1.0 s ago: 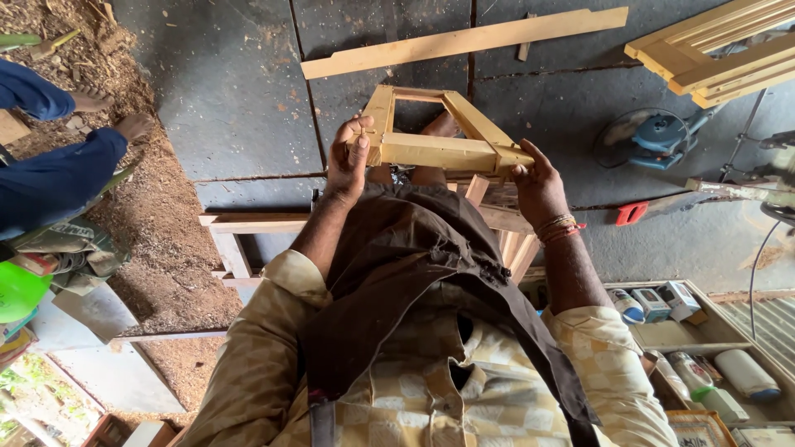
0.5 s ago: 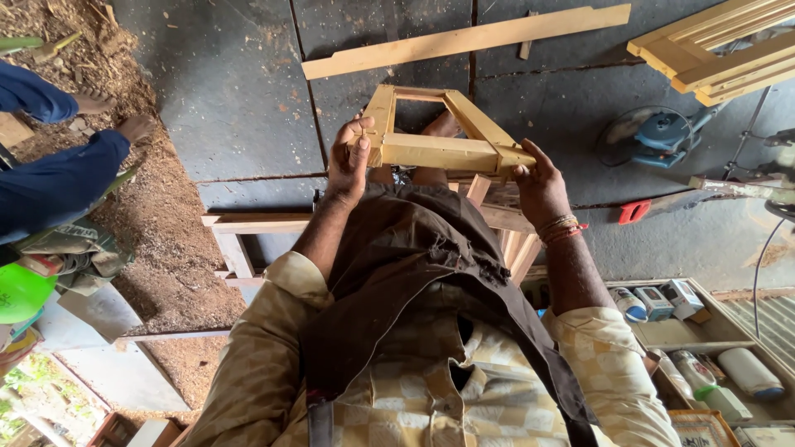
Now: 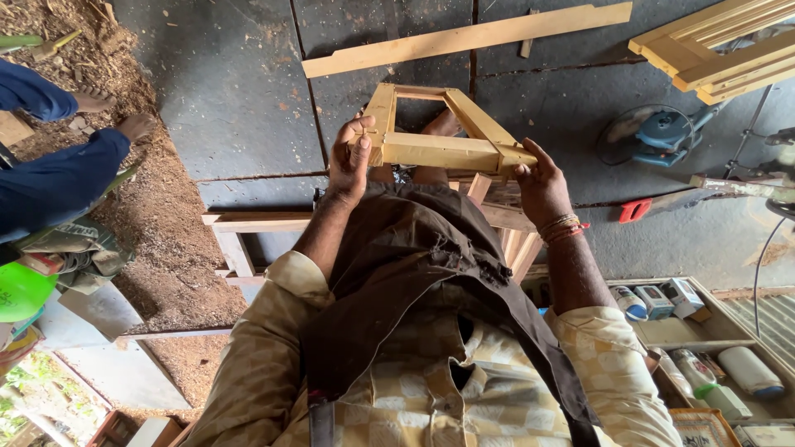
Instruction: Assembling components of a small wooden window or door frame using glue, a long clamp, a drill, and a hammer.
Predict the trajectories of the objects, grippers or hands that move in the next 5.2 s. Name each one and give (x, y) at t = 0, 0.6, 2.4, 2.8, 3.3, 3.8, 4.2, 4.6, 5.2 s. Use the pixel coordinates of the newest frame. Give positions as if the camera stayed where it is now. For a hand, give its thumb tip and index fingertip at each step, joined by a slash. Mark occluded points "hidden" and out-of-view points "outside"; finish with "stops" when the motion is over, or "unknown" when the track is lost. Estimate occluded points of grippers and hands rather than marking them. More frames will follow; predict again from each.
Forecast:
small assembled wooden frame: (431, 127) (433, 129) (435, 1) (422, 1) outside outside (433, 64) (425, 110) (429, 126)
right hand: (517, 164)/(524, 140) (516, 164)/(524, 140) outside outside outside outside (498, 19)/(500, 24) (498, 112)/(496, 105) (500, 126)/(499, 125)

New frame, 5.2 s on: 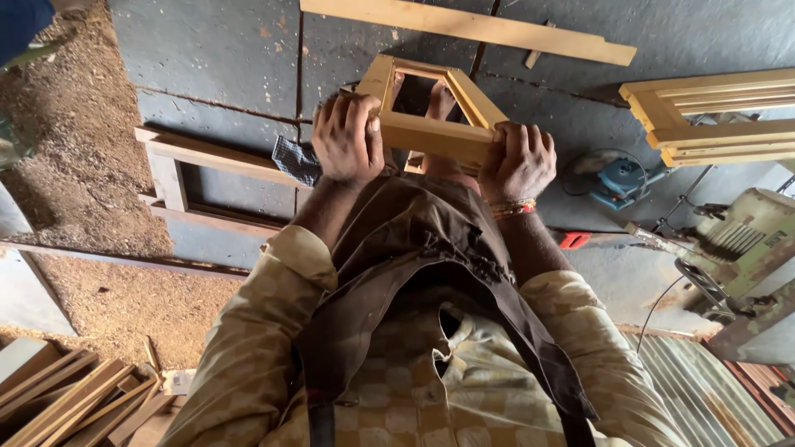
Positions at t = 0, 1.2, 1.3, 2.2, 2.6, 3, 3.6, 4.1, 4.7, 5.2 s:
small assembled wooden frame: (429, 109) (426, 120) (427, 119) (425, 132) (408, 134) (340, 90) outside hidden hidden hidden
left hand: (376, 115)/(374, 100) (375, 122)/(373, 112) (374, 121)/(372, 112) (371, 112)/(369, 107) (379, 132)/(369, 108) (207, 125)/(207, 109) (162, 127)/(172, 126) (28, 12)/(45, 13) outside outside
right hand: (501, 132)/(500, 131) (497, 141)/(497, 143) (498, 140)/(497, 142) (479, 133)/(488, 135) (434, 169)/(419, 112) (386, 120)/(359, 79) outside unknown

